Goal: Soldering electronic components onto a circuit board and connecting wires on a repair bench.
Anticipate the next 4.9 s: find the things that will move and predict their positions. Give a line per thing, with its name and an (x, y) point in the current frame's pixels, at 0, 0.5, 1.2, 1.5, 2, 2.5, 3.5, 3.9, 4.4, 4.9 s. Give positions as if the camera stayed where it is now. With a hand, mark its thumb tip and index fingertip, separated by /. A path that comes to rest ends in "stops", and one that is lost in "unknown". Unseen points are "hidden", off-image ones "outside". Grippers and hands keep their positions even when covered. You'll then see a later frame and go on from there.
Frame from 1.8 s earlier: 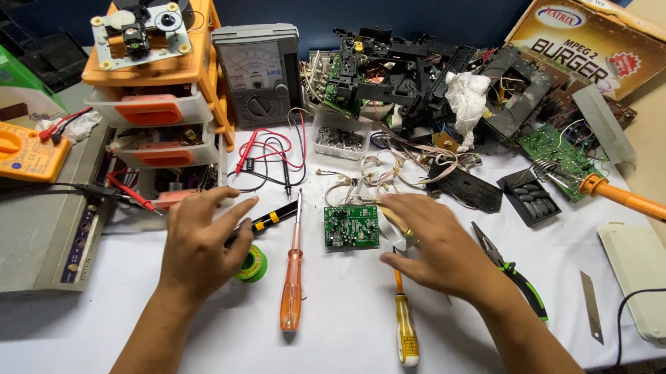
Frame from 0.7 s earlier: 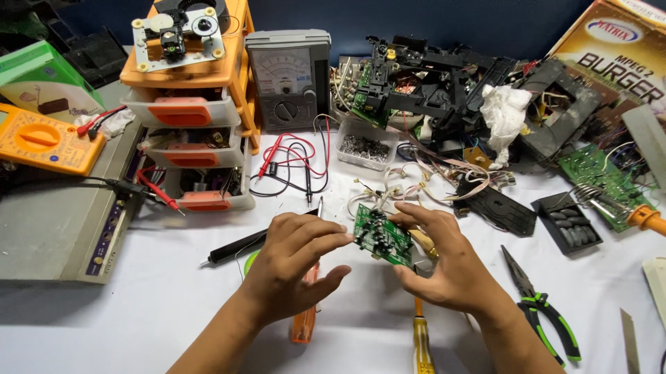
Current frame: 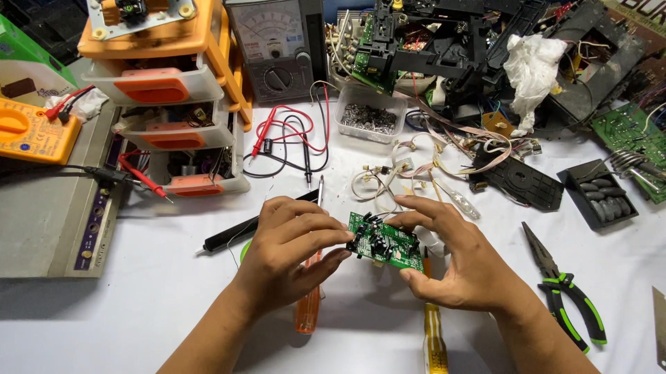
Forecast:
green circuit board: (385, 242) (382, 245) (380, 245) (385, 226) (388, 224) (383, 241) (386, 267) (375, 303) (379, 310) (318, 252)
left hand: (349, 248)/(348, 239) (348, 247)/(347, 239) (348, 246)/(346, 240) (344, 250)/(343, 234) (354, 269)/(347, 206) (355, 263)/(344, 199) (342, 285)/(360, 213) (357, 369)/(390, 239) outside/(388, 239) (307, 323)/(323, 187)
right hand: (408, 273)/(397, 207) (404, 274)/(394, 204) (404, 275)/(392, 206) (401, 260)/(405, 201) (397, 254)/(409, 211) (405, 270)/(398, 212) (427, 251)/(412, 232) (409, 270)/(385, 251) (409, 268)/(386, 255) (468, 204)/(456, 175)

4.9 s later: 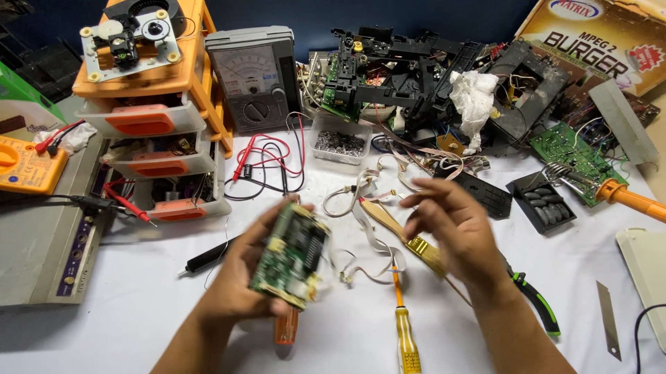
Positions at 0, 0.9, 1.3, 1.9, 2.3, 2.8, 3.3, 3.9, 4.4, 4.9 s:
green circuit board: (290, 255) (197, 212) (159, 213) (213, 219) (282, 248) (312, 287) (313, 303) (331, 296) (312, 265) (314, 268)
short pink-white connector cable: hidden hidden hidden hidden hidden (382, 207) (352, 237) (351, 232) (408, 212) (382, 242)
loose white connector wire: hidden (258, 192) (238, 198) (265, 196) (249, 215) stops
left hand: (280, 313)/(294, 201) (190, 265)/(178, 165) (142, 265)/(145, 164) (211, 271)/(193, 168) (278, 305)/(277, 193) (289, 341)/(333, 230) (283, 357)/(338, 244) (316, 344)/(346, 239) (309, 316)/(313, 208) (327, 322)/(307, 215)
right hand: (422, 211)/(411, 187) (382, 239)/(377, 237) (401, 222)/(400, 218) (398, 224)/(400, 220) (397, 226)/(400, 221) (391, 241)/(388, 235) (368, 272)/(369, 265) (359, 252)/(356, 236) (412, 224)/(406, 219) (386, 251)/(376, 247)

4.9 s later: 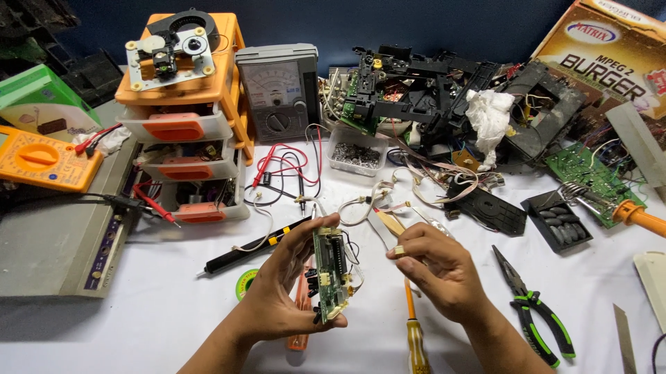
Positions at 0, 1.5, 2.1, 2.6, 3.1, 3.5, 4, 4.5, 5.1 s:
green circuit board: (331, 272) (329, 257) (332, 268) (346, 278) (349, 281) (347, 292) (352, 292) (366, 289) (363, 284)
short pink-white connector cable: (396, 251) (385, 267) (381, 273) (376, 282) (379, 282) (376, 274) (388, 269) (379, 278) (373, 280)
left hand: (342, 326)/(326, 221) (339, 309)/(318, 207) (341, 322)/(325, 215) (353, 326)/(345, 225) (354, 332)/(351, 229) (332, 299)/(362, 248) (340, 301)/(366, 257) (374, 342)/(366, 242) (373, 329)/(357, 236)
right hand: (400, 261)/(390, 256) (393, 261)/(398, 272) (387, 274)/(384, 266) (383, 282)/(379, 277) (389, 284)/(381, 285) (380, 281)/(376, 272) (391, 266)/(395, 272) (383, 280)/(386, 277) (377, 288)/(379, 279)

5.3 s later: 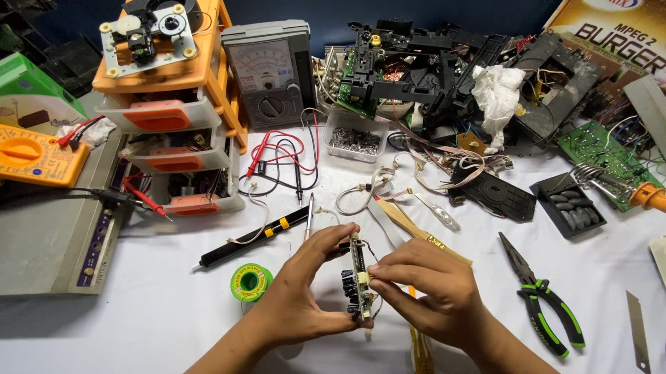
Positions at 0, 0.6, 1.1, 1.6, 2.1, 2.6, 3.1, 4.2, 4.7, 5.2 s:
green circuit board: (359, 278) (358, 286) (351, 280) (351, 288) (350, 291) (349, 293) (329, 252) (320, 241) (306, 229) (290, 219)
short pink-white connector cable: (368, 278) (366, 286) (362, 284) (361, 289) (360, 293) (358, 293) (363, 273) (353, 253) (343, 235) (333, 223)
left hand: (367, 321)/(353, 228) (361, 319)/(355, 235) (364, 333)/(347, 233) (366, 338)/(351, 240) (365, 341)/(354, 245) (363, 342)/(355, 246) (297, 253)/(329, 209) (280, 230)/(318, 206) (288, 247)/(291, 194) (248, 229)/(272, 187)
right hand: (370, 284)/(372, 275) (367, 294)/(368, 284) (366, 292)/(365, 281) (364, 298)/(361, 284) (363, 303)/(360, 289) (361, 301)/(359, 290) (440, 270)/(426, 234) (389, 262)/(376, 237) (448, 195)/(448, 178) (428, 193)/(422, 184)

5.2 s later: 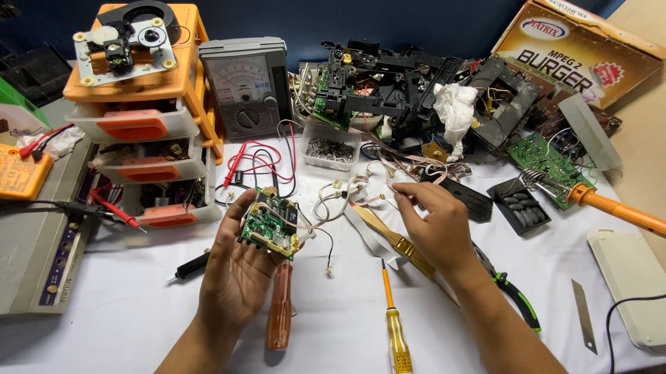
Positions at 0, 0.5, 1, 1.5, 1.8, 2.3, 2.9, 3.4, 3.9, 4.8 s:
green circuit board: (271, 223) (258, 222) (262, 227) (285, 244) (293, 246) (285, 253) (303, 264) (307, 263) (311, 257) (304, 252)
short pink-white connector cable: (312, 225) (299, 225) (304, 231) (319, 255) (325, 262) (309, 275) (339, 272) (341, 265) (349, 264) (333, 244)
long white cable with small sensor board: (329, 206) (339, 201) (371, 182) (379, 191) (386, 189) (374, 212) (409, 212) (410, 210) (443, 198) (437, 181)
left hand: (230, 232)/(252, 194) (236, 236)/(239, 191) (237, 240)/(248, 196) (256, 248)/(278, 207) (261, 246)/(288, 210) (248, 247)/(287, 221) (308, 311)/(296, 246) (319, 310)/(297, 246) (316, 301)/(299, 236) (318, 293)/(281, 207)
right hand: (399, 196)/(392, 188) (358, 193)/(351, 186) (375, 210)/(374, 198) (375, 230)/(372, 224) (376, 235)/(372, 228) (360, 258)/(367, 238) (381, 253)/(389, 224) (383, 255)/(388, 232) (410, 215)/(407, 206) (404, 213)/(405, 205)

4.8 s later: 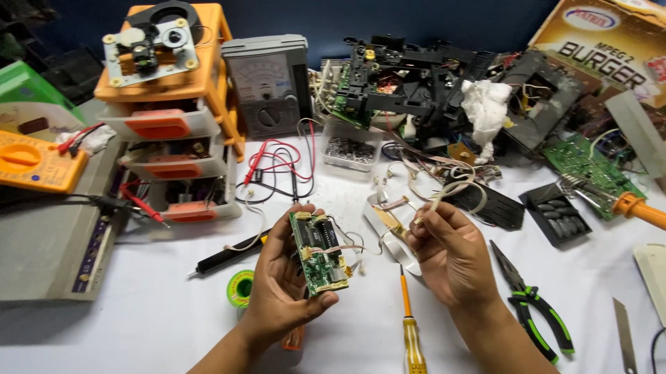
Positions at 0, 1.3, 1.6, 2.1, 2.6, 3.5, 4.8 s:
green circuit board: (319, 253) (312, 240) (314, 243) (320, 249) (323, 250) (332, 252) (333, 255)
short pink-white connector cable: (349, 247) (337, 229) (339, 233) (342, 237) (339, 241) (351, 240) (348, 241)
long white cable with small sensor board: (463, 185) (497, 203) (509, 220) (508, 251) (475, 220) (456, 231) (445, 249)
left hand: (331, 298)/(298, 207) (300, 259)/(285, 201) (294, 258)/(292, 202) (308, 272)/(303, 205) (319, 267)/(310, 206) (331, 269)/(321, 210) (333, 279)/(324, 219)
right hand: (426, 217)/(427, 208) (439, 231)/(440, 213) (440, 244)/(448, 234) (432, 263)/(441, 256) (416, 259)/(431, 237) (400, 244)/(409, 237) (399, 252)/(407, 254)

